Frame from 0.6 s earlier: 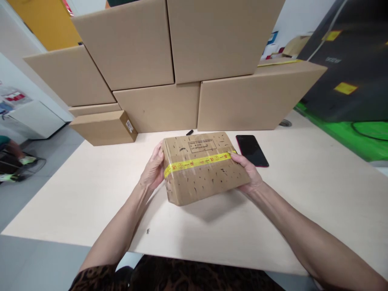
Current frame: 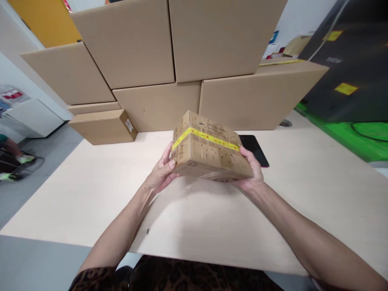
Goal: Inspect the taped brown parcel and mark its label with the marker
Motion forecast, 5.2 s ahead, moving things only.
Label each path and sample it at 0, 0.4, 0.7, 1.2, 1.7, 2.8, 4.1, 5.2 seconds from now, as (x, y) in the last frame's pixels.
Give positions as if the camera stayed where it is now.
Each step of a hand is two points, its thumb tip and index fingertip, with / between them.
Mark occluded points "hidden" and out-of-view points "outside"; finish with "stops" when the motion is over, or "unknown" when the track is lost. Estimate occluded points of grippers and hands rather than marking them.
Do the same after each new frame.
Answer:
brown parcel with yellow tape: (209, 150) (212, 147) (207, 155) (200, 162) (199, 156) (210, 167) (204, 173) (208, 178)
left hand: (176, 160)/(175, 140) (170, 155)/(180, 147) (174, 161)/(182, 148) (173, 165)/(177, 152) (164, 156)/(176, 148) (173, 174)/(176, 143) (166, 154)/(174, 146) (164, 148)/(172, 141)
right hand: (237, 147)/(229, 149) (238, 148)/(233, 145) (241, 150)/(231, 140) (238, 156)/(235, 134) (223, 180)/(242, 133) (242, 143)/(226, 145) (236, 154)/(231, 142) (239, 153)/(232, 142)

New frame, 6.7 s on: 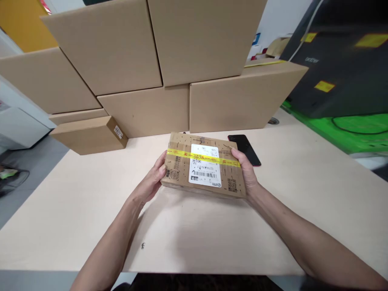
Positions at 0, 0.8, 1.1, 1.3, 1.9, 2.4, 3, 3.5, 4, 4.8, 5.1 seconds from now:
brown parcel with yellow tape: (203, 164) (186, 153) (188, 152) (190, 152) (197, 150) (198, 149) (193, 149) (188, 149) (193, 154) (192, 160) (188, 160)
left hand: (164, 165)/(172, 152) (158, 157)/(162, 149) (160, 157)/(165, 148) (162, 159)/(167, 148) (164, 168)/(170, 146) (165, 175)/(170, 148) (163, 170)/(169, 149) (165, 164)/(162, 146) (162, 164)/(165, 148) (160, 157)/(162, 144) (161, 161)/(158, 144)
right hand: (229, 146)/(214, 150) (215, 162)/(211, 151) (215, 164)/(213, 151) (217, 163)/(215, 151) (225, 157)/(219, 146) (225, 154)/(218, 142) (223, 153)/(215, 147) (217, 167)/(216, 143) (219, 166)/(215, 143) (218, 165)/(215, 148) (220, 163)/(213, 147)

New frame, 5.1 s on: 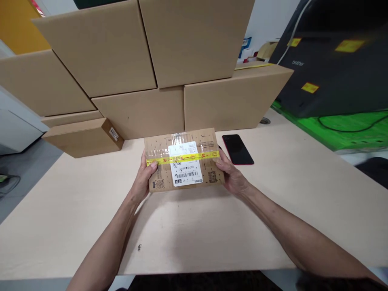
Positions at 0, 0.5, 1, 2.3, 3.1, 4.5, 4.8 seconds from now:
brown parcel with yellow tape: (183, 160) (189, 168) (190, 172) (193, 165) (204, 165) (194, 169) (195, 149)
left hand: (157, 162)/(154, 145) (154, 164)/(164, 151) (158, 167)/(162, 150) (156, 163)/(162, 146) (178, 205)/(172, 171) (160, 168)/(163, 151) (161, 170)/(164, 150)
right hand: (214, 162)/(207, 147) (216, 162)/(210, 146) (214, 166)/(211, 148) (208, 192)/(223, 136) (224, 145)/(211, 147) (224, 155)/(223, 140) (224, 153)/(223, 140)

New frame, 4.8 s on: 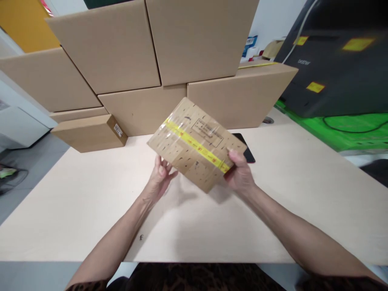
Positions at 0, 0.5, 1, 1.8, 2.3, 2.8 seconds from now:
brown parcel with yellow tape: (196, 145) (187, 165) (196, 167) (199, 181) (181, 169) (194, 159)
left hand: (163, 164)/(166, 146) (168, 164)/(167, 148) (178, 174)/(180, 156) (163, 168)/(167, 143) (144, 149)/(149, 145) (159, 149)/(157, 156)
right hand: (225, 150)/(224, 137) (212, 166)/(206, 144) (215, 159)/(214, 142) (214, 169)/(207, 146) (211, 164)/(195, 153) (222, 152)/(215, 140)

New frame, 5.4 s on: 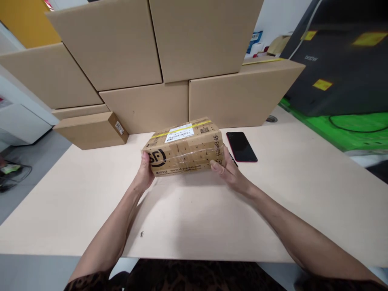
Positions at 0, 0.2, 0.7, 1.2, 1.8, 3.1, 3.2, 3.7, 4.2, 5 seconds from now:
brown parcel with yellow tape: (184, 148) (187, 148) (190, 144) (186, 143) (188, 142) (201, 139) (198, 139) (188, 143) (181, 145) (189, 162)
left hand: (145, 149)/(159, 140) (153, 155)/(162, 141) (171, 172)/(160, 136) (159, 153)/(161, 140) (161, 156)/(160, 144) (182, 167)/(178, 153) (183, 166)/(175, 150) (169, 157)/(168, 145) (155, 151)/(160, 143) (159, 159)/(155, 139)

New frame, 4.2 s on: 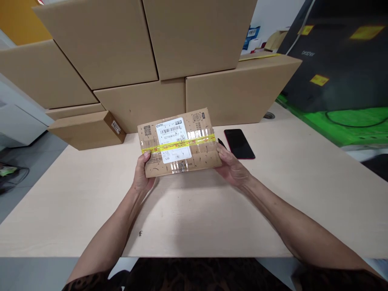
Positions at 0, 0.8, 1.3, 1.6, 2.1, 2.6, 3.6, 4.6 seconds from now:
brown parcel with yellow tape: (178, 143) (187, 161) (192, 162) (190, 161) (189, 159) (180, 158) (183, 159) (184, 159)
black marker pen: (222, 145) (222, 145) (222, 145) (222, 145) (222, 145) (222, 145) (242, 130) (232, 158)
left hand: (151, 149)/(158, 142) (155, 157)/(152, 138) unknown
right hand: (215, 150)/(208, 144) (211, 160)/(207, 138) (217, 154)/(211, 133) (212, 148)/(204, 140) (212, 148)/(203, 139) (225, 141)/(222, 140) (229, 136)/(240, 125) (220, 148)/(221, 157)

